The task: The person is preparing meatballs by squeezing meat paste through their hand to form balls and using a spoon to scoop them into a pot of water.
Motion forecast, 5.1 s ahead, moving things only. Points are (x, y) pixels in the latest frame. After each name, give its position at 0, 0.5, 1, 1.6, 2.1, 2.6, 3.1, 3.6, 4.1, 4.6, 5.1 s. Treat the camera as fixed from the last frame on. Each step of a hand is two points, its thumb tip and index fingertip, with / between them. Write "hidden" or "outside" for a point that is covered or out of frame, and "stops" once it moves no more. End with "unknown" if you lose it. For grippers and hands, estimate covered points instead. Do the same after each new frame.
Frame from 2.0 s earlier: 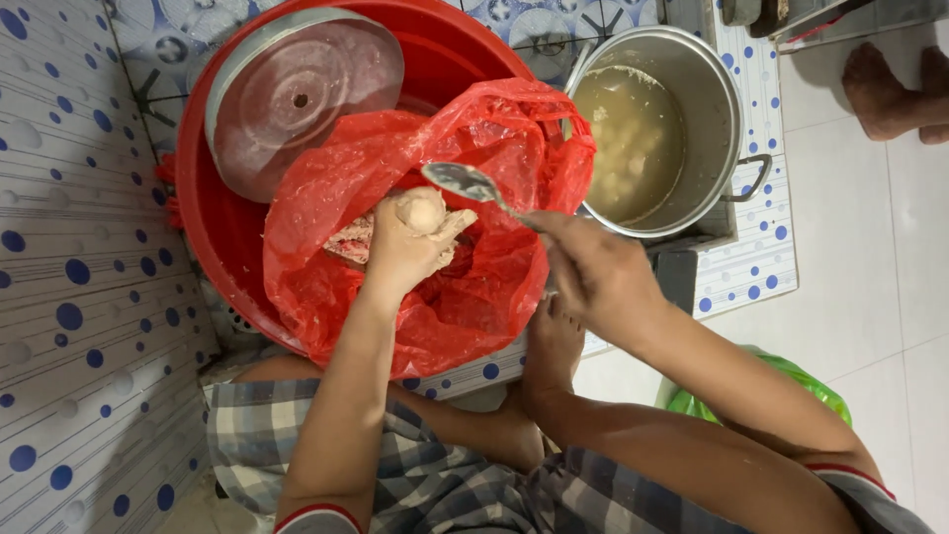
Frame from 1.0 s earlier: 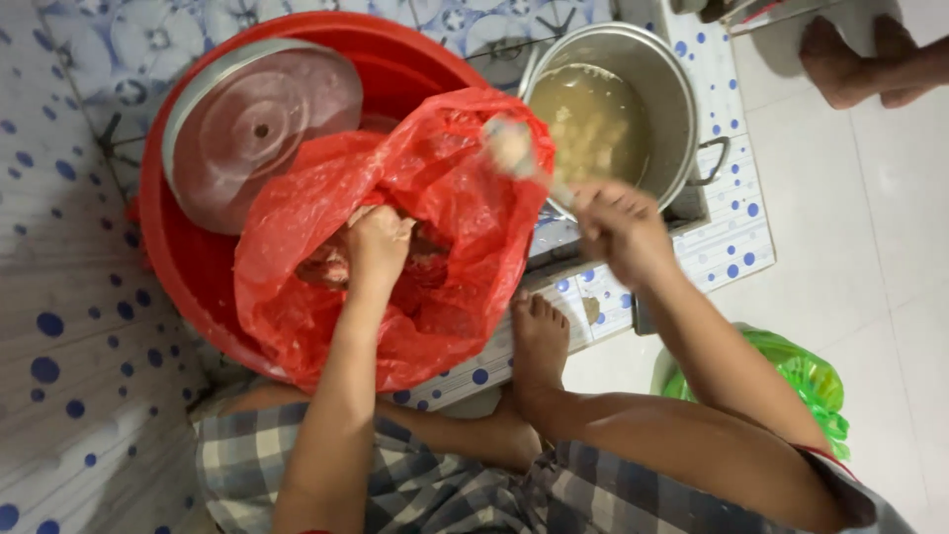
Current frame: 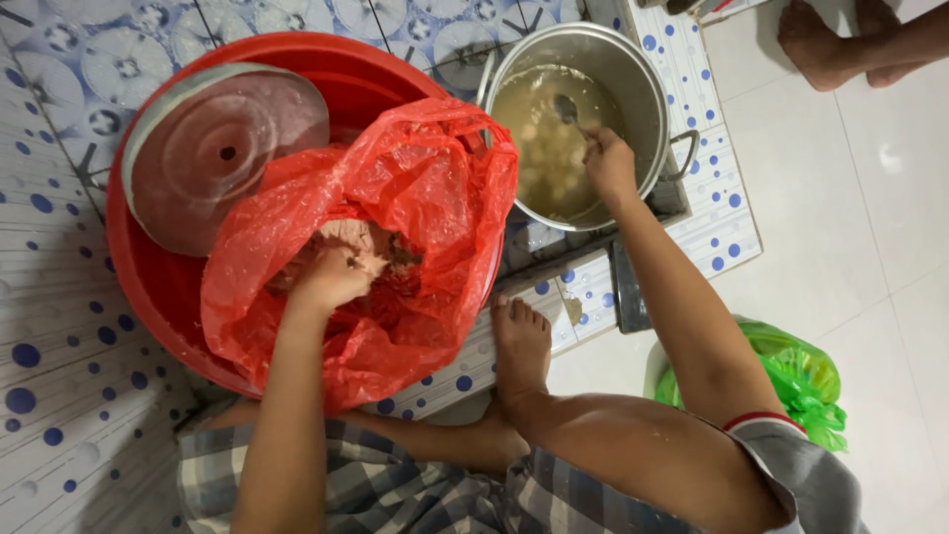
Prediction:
metal spoon: (568, 111) (534, 120) (542, 132) (538, 137) (541, 139) (541, 139) (540, 140) (540, 141) (538, 140) (536, 141) (523, 128)
pale pink meat paste: (351, 245) (348, 269) (347, 257) (368, 254) (372, 257) (372, 258) (370, 259) (370, 255) (367, 253) (373, 256) (357, 251)
left hand: (364, 285)/(358, 278) (356, 263)/(341, 268) (346, 248)/(380, 234) (419, 243)/(395, 236) (416, 251)/(388, 237) (406, 235)/(403, 243) (405, 240)/(385, 255) (418, 247)/(404, 221) (431, 253)/(402, 252) (409, 253)/(396, 246) (400, 235)/(394, 245)
right hand: (595, 141)/(586, 133) (575, 158)/(567, 150) (591, 175)/(581, 161) (590, 181)/(580, 166) (593, 180)/(581, 166) (593, 182)/(582, 168) (593, 183)/(583, 168) (592, 184)/(582, 169) (590, 183)/(578, 169) (590, 183)/(578, 169) (579, 178)/(566, 161)

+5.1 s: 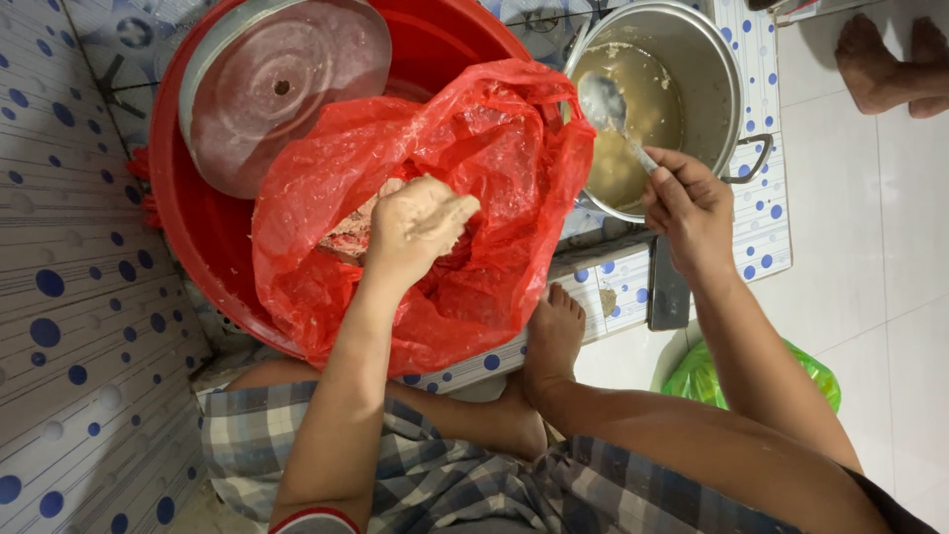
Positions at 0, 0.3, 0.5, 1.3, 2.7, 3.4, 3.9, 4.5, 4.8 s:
metal spoon: (608, 108) (535, 144) (467, 187) (468, 233) (642, 123) (630, 118) stops
pale pink meat paste: (421, 215) (432, 217) (433, 226) (380, 217) (398, 204) (405, 219) (405, 218) (411, 227) (412, 227)
pale meatball: hidden (431, 210) (432, 212) (445, 229) hidden hidden hidden hidden hidden
left hand: (470, 204)/(461, 214) (478, 219)/(466, 195) (477, 219)/(455, 225) (453, 207)/(445, 220) (436, 218)/(424, 230) (443, 208)/(418, 199) (417, 185)/(424, 195) (456, 202)/(431, 217) (442, 209)/(437, 208)
right hand: (659, 171)/(647, 151) (607, 207)/(597, 188) (547, 245)/(531, 223) (541, 254)/(523, 252) (666, 156)/(662, 155) (667, 163)/(655, 151) stops

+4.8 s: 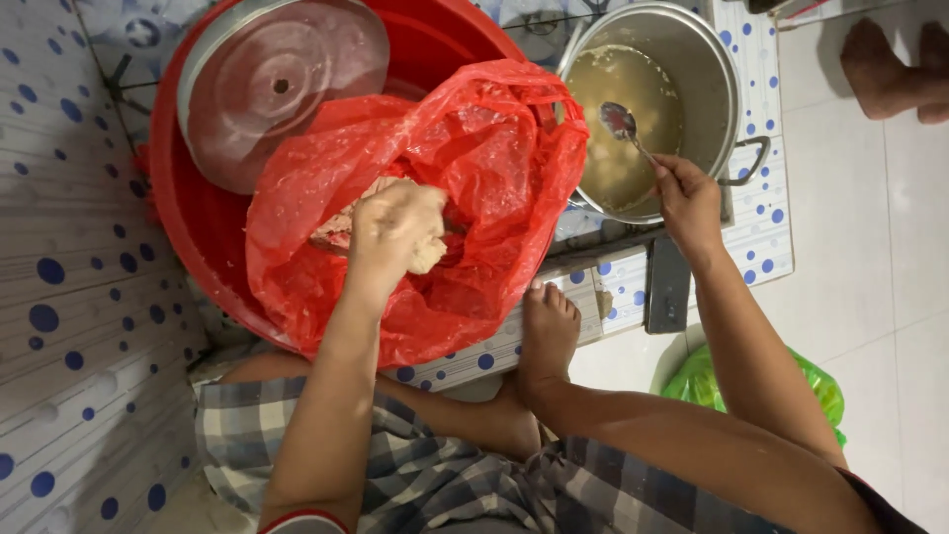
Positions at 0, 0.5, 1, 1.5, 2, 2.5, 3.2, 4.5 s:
metal spoon: (623, 125) (621, 124) (619, 120) (615, 93) (462, 186) (458, 210) (603, 128) (483, 245)
pale pink meat paste: (408, 225) (410, 223) (416, 220) (409, 218) (430, 231) (365, 228) (389, 204) (435, 221)
pale meatball: hidden hidden hidden hidden (429, 213) (435, 215) (594, 116) hidden
left hand: (437, 208)/(433, 207) (447, 207)/(428, 217) (469, 215)/(448, 187) (442, 195)/(441, 212) (476, 228)/(454, 219) (456, 225)/(451, 231) (439, 212)/(428, 221) (460, 215)/(449, 199)
right hand: (663, 169)/(651, 159) (664, 170)/(651, 159) (663, 167)/(651, 155) (650, 160)/(644, 145) (536, 242)/(520, 221) (521, 255)/(504, 241) (645, 173)/(635, 174) (530, 268)/(518, 264)

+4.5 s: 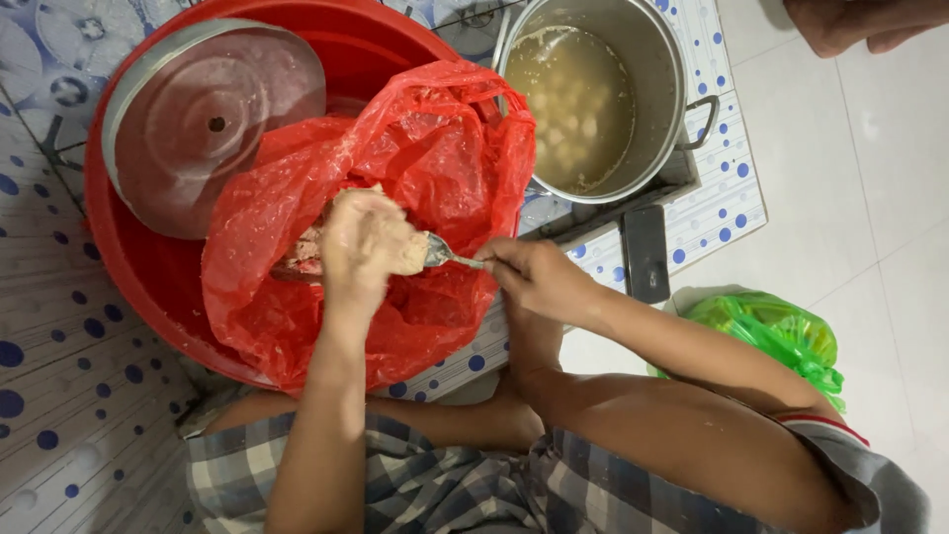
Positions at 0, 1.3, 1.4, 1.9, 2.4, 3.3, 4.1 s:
metal spoon: (440, 252) (486, 177) (485, 177) (486, 178) (486, 178) (487, 179) (420, 210)
pale pink meat paste: (385, 237) (357, 236) (364, 237) (362, 241) (364, 245) (367, 245) (387, 255)
pale meatball: hidden hidden hidden hidden (360, 242) (365, 239) (387, 240)
left hand: (408, 227)/(396, 213) (400, 217)/(384, 216) (412, 237)/(397, 229) (359, 223)/(392, 239) (403, 222)/(394, 241) (420, 234)/(389, 250) (431, 237)/(413, 247)
right hand: (491, 267)/(479, 265) (551, 207)/(535, 210) (552, 208)/(536, 210) (552, 209)/(536, 212) (553, 209)/(535, 211) (554, 210)/(535, 210) (504, 250)/(481, 231)

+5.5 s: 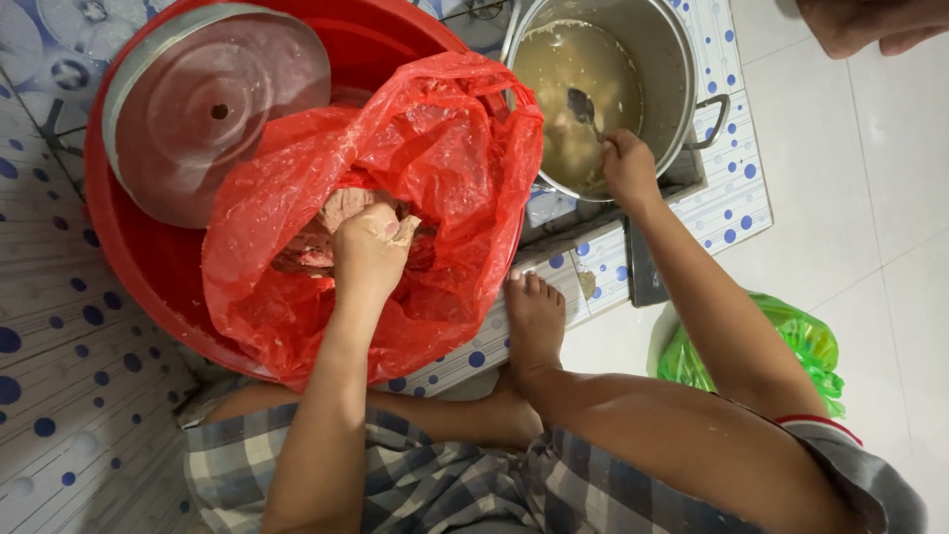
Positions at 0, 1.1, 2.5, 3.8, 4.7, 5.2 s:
metal spoon: (583, 108) (454, 244) (481, 201) (479, 191) (415, 223) (502, 164)
pale pink meat paste: (351, 220) (386, 209) (370, 231) (365, 223) (335, 245) (345, 229)
pale meatball: hidden hidden (373, 229) hidden (403, 230) (489, 162)
left hand: (414, 223)/(397, 238) (459, 235)/(442, 221) (412, 218)/(400, 231) (416, 230)/(403, 204) (419, 226)/(417, 233) (411, 223)/(408, 234)
right hand: (611, 144)/(605, 138) (498, 256)/(483, 259) (547, 230)/(530, 229) (541, 225)/(525, 220) (475, 256)/(457, 251) (557, 202)/(548, 201)

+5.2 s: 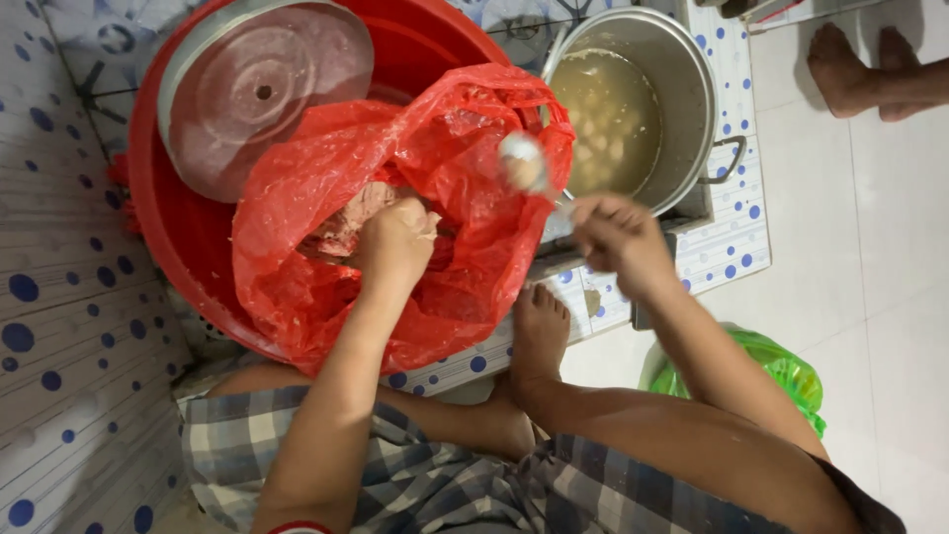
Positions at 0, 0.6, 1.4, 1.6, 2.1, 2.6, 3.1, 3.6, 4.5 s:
metal spoon: (534, 174) (654, 106) (463, 259) (485, 250) (515, 213) (516, 203) (515, 203) (516, 204) (480, 198)
pale pink meat paste: (368, 217) (377, 211) (401, 206) (433, 206) (406, 221) (414, 217) (409, 216) (417, 222) (421, 223)
left hand: (433, 220)/(428, 229) (435, 217)/(419, 235) (460, 214)/(455, 204) (486, 226)/(476, 212) (451, 214)/(433, 224) (465, 219)/(451, 208) (475, 230)/(440, 226) (460, 227)/(451, 211) (471, 233)/(446, 213)
right hand: (582, 216)/(574, 214) (665, 158)/(660, 147) (518, 267)/(504, 269) (533, 257)/(518, 260) (582, 241)/(560, 241) (582, 236)/(562, 236) (579, 238)/(560, 235) (580, 238)/(561, 234) (555, 250)/(533, 229)

